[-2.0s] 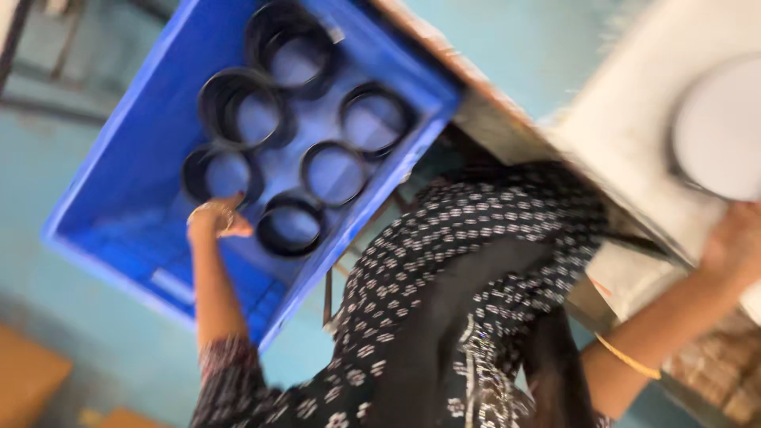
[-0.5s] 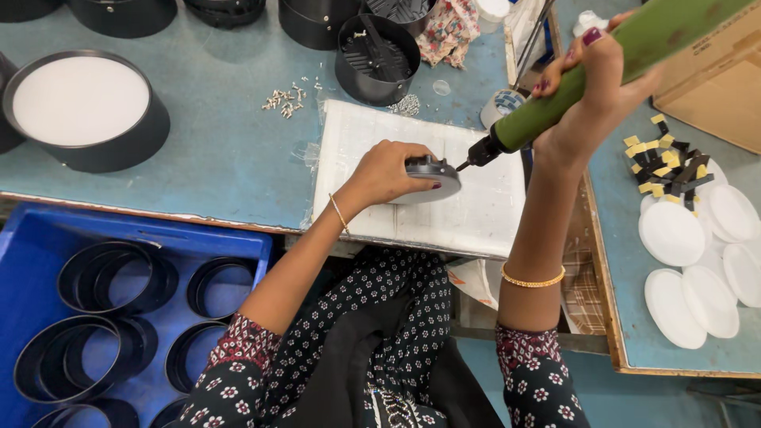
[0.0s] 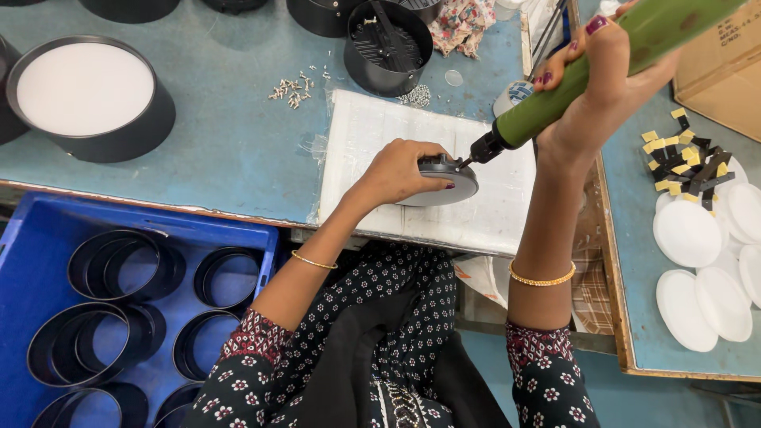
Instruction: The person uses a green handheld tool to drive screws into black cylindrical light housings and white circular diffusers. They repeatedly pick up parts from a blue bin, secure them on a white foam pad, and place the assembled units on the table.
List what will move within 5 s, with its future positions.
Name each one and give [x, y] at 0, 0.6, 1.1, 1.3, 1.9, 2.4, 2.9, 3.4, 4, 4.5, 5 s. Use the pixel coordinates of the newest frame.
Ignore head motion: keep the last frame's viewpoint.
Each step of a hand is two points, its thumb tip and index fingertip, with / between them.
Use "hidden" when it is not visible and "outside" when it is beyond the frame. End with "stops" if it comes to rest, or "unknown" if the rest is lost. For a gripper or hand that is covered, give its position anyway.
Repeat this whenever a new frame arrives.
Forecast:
green electric screwdriver: [601, 69] [582, 69] [585, 65] [588, 59] [751, 98] [751, 98] [751, 98] [751, 98] [639, 30] [587, 60] [584, 60]
round light module with white diffuser: [440, 182] [438, 180] [439, 182] [438, 184] [438, 189] [437, 188] [420, 152] [439, 165] [438, 180] stops
left hand: [447, 189]/[447, 165] [446, 184]/[445, 159] [444, 188]/[445, 163] [444, 194]/[444, 167] [442, 203]/[443, 178] [440, 203]/[441, 177] [393, 150]/[388, 131] [438, 174]/[448, 136] [450, 180]/[433, 156] stops
right hand: [608, 26]/[625, 20] [603, 39]/[623, 32] [612, 17]/[633, 10] outside [493, 91]/[494, 82] [447, 75]/[434, 72] [440, 167]/[450, 140] [572, 110]/[624, 81] [593, 38]/[620, 23] [556, 43]/[568, 44] [554, 48]/[561, 51]

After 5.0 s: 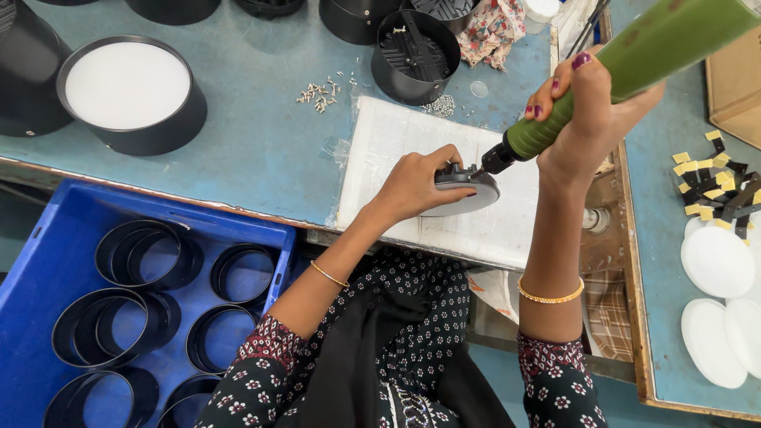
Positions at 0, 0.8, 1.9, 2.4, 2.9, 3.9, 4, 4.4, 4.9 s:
green electric screwdriver: [618, 74] [612, 80] [669, 36] stops
round light module with white diffuser: [460, 191] [459, 192] [457, 193] [458, 208] [460, 207] [459, 202] [460, 200] [449, 180] [463, 179]
left hand: [472, 194]/[454, 171] [472, 197]/[454, 173] [464, 200]/[447, 175] [460, 223]/[449, 199] [459, 221]/[449, 199] [461, 217]/[447, 194] [462, 213]/[447, 191] [460, 165]/[430, 151] [468, 160]/[435, 159]
right hand: [585, 61]/[592, 64] [580, 74]/[591, 60] [511, 106]/[512, 98] [489, 158]/[502, 140] [509, 164]/[525, 147] [466, 131]/[461, 124] [463, 101]/[452, 95] [490, 169]/[490, 164] [460, 199]/[471, 177]

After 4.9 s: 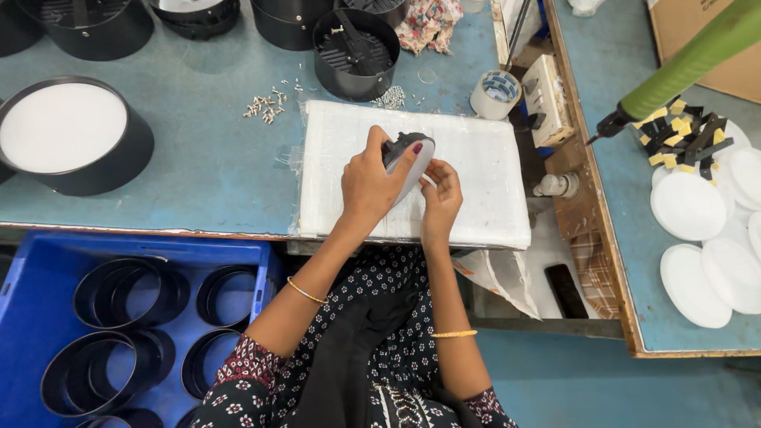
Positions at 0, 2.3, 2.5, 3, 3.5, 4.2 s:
round light module with white diffuser: [407, 166] hidden outside [177, 1] stops
black cylindrical housing ring: [74, 137] [74, 137] [74, 137] [73, 134] [286, 132] [430, 185]
round light module with white diffuser: [63, 127] [63, 127] [63, 127] [61, 123] [271, 124] [426, 211]
right hand: [425, 187]/[432, 164] [433, 178]/[429, 179] [435, 178]/[428, 180] [437, 177]/[427, 176] [358, 160]/[369, 133] [580, 88]/[666, 67]

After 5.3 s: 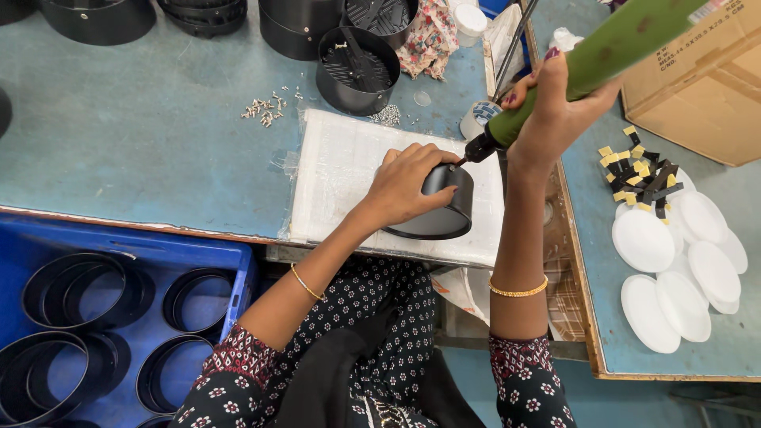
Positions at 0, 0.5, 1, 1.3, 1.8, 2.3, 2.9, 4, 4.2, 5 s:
green electric screwdriver: [589, 69] [600, 67] [594, 62] [594, 54] [597, 45] [570, 55] [522, 36] [539, 58] [566, 60] [571, 99]
black cylindrical housing ring: [430, 200] [431, 200] [428, 197] [427, 196] [425, 195] [424, 195] [421, 193] [435, 191] [408, 187] [394, 211]
round light module with white diffuser: [428, 221] [428, 221] [424, 219] [424, 215] [422, 215] [422, 214] [421, 212] [437, 211] [410, 206] [389, 233]
left hand: [453, 194]/[455, 163] [455, 193]/[456, 163] [451, 186]/[451, 158] [452, 170]/[455, 157] [452, 165]/[451, 154] [454, 160]/[448, 153] [421, 137]/[420, 137] [402, 217]/[389, 175] [393, 201]/[376, 158] [401, 218]/[396, 171]
right hand: [557, 55]/[586, 46] [556, 59]/[582, 55] [541, 63]/[579, 50] [543, 51]/[587, 33] [548, 43]/[607, 17] [549, 34]/[613, 7] [502, 20]/[566, 7] [517, 42]/[580, 34] [538, 51]/[599, 41] [544, 80]/[596, 63]

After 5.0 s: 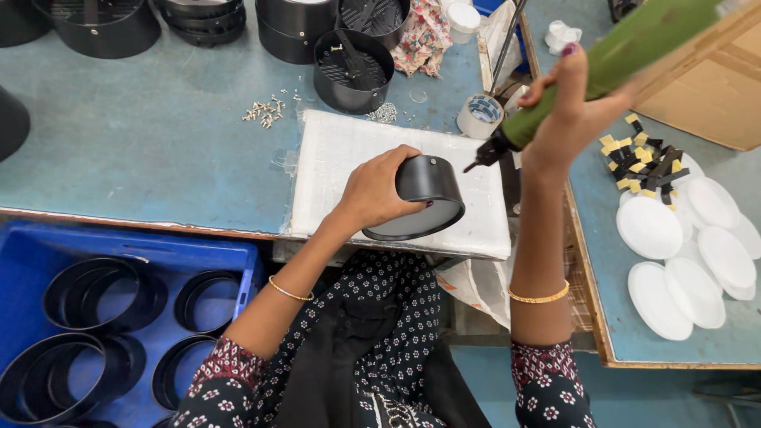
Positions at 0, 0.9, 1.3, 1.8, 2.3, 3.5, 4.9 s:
green electric screwdriver: [601, 71] [575, 62] [567, 66] [575, 41] [525, 29] [573, 51] [573, 51]
black cylindrical housing ring: [419, 197] [430, 207] [432, 205] [430, 199] [433, 201] [412, 187] [399, 194]
round light module with white diffuser: [415, 220] [428, 230] [430, 229] [427, 220] [433, 221] [413, 188] [401, 197]
flat black bracket strip: hidden hidden hidden hidden hidden [415, 175] [719, 168]
left hand: [426, 205]/[418, 158] [440, 216]/[430, 169] [444, 216]/[433, 168] [453, 168]/[452, 157] [431, 150]/[426, 153] [406, 233]/[417, 210] [394, 243]/[399, 222]
right hand: [573, 54]/[624, 35] [536, 60]/[572, 40] [538, 55]/[590, 28] [539, 37]/[583, 15] [500, 22]/outside [526, 121]/[569, 114] [710, 163]/[728, 164]

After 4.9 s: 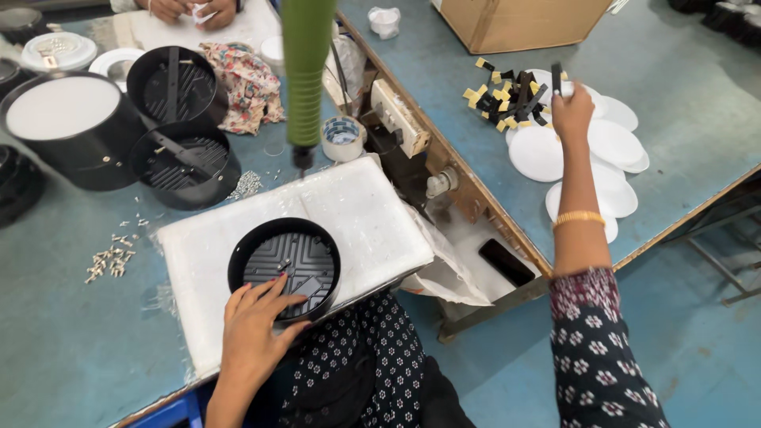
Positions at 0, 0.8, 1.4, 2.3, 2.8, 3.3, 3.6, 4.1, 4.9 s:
green electric screwdriver: [306, 65] [306, 65] [306, 65] hidden hidden hidden hidden hidden [351, 118]
black cylindrical housing ring: [284, 270] [256, 271] [261, 260] outside outside outside outside outside outside
round light module with white diffuser: [289, 271] [273, 282] [256, 267] [277, 240] [290, 249] [276, 245] [275, 259] [297, 270] [266, 261]
left hand: [306, 323]/[301, 298] [219, 314]/[220, 275] [217, 276]/[200, 259] outside outside outside outside outside [281, 272]/[266, 240]
right hand: [548, 80]/[562, 74] [320, 242]/[299, 224] [311, 242]/[305, 241] [337, 229]/[332, 215] [350, 241]/[347, 228] [330, 243]/[331, 228] [305, 248]/[309, 231] [305, 234]/[314, 218] [380, 136]/[392, 112]

